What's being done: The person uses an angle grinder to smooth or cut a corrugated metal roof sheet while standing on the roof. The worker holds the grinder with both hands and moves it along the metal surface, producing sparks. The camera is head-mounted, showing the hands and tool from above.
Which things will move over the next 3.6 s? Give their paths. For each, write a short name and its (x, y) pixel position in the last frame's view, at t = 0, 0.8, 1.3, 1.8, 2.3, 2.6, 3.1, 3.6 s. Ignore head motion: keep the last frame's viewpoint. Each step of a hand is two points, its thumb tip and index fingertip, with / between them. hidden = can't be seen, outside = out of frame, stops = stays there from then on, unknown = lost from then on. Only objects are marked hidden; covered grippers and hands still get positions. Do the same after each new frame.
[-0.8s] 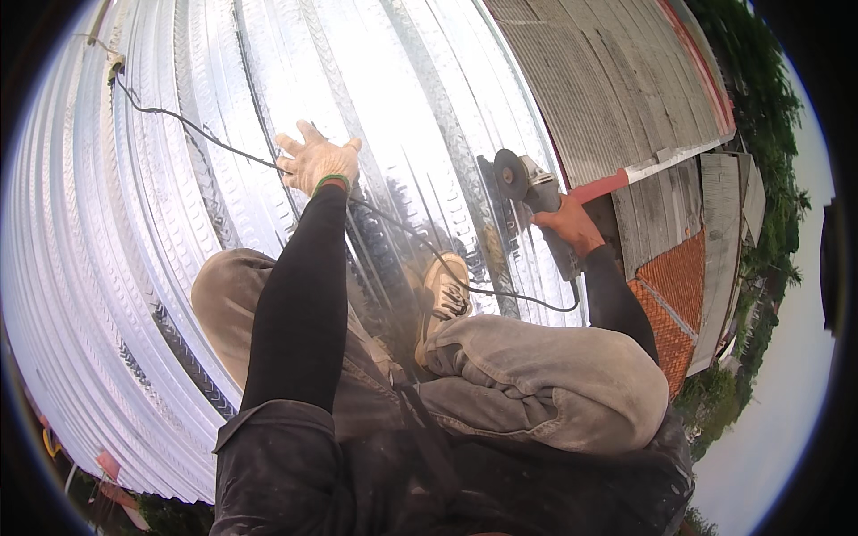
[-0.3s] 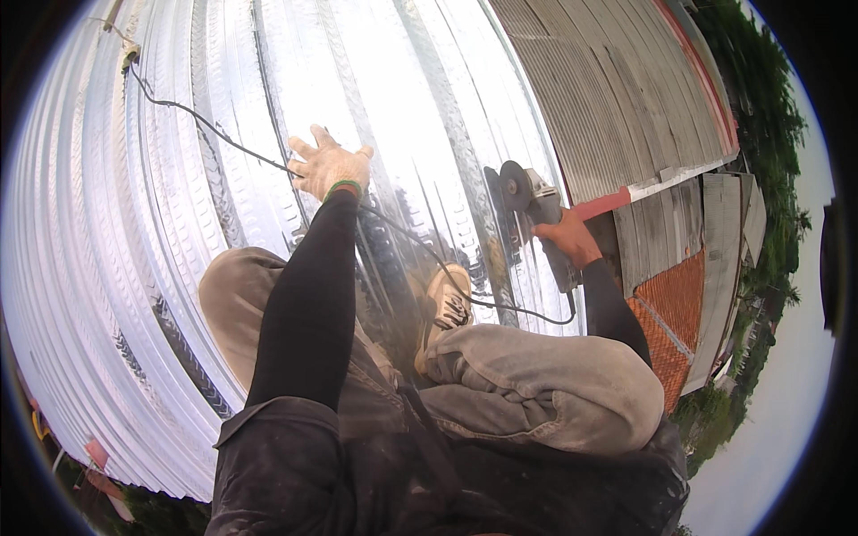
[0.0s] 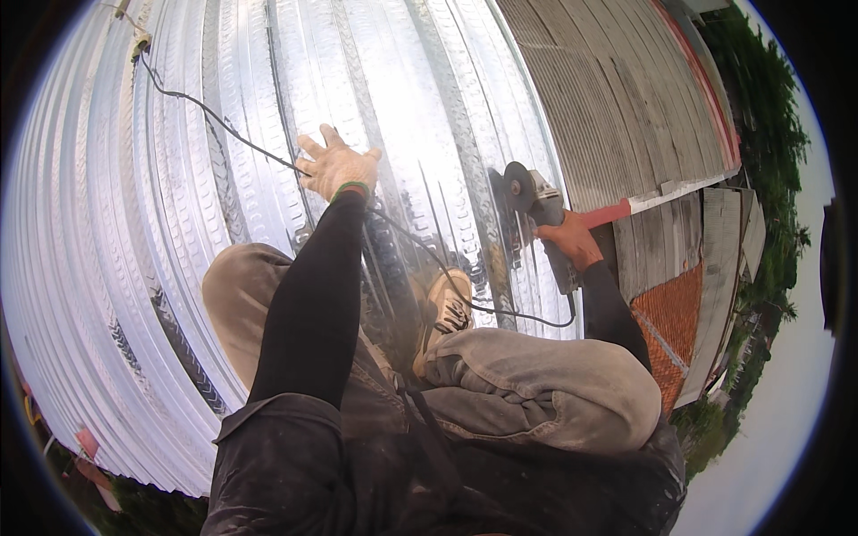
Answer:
corded angle grinder: (546, 210) (544, 201) (543, 193) (538, 194) (531, 184) (533, 183) (532, 178) (533, 170)
right hand: (538, 231)/(543, 225) (538, 224)/(541, 218) (537, 217)/(538, 210) (533, 214)/(532, 205) (524, 207)/(528, 201) (527, 204)/(529, 200) (524, 200)/(526, 195) (526, 192)/(528, 187)

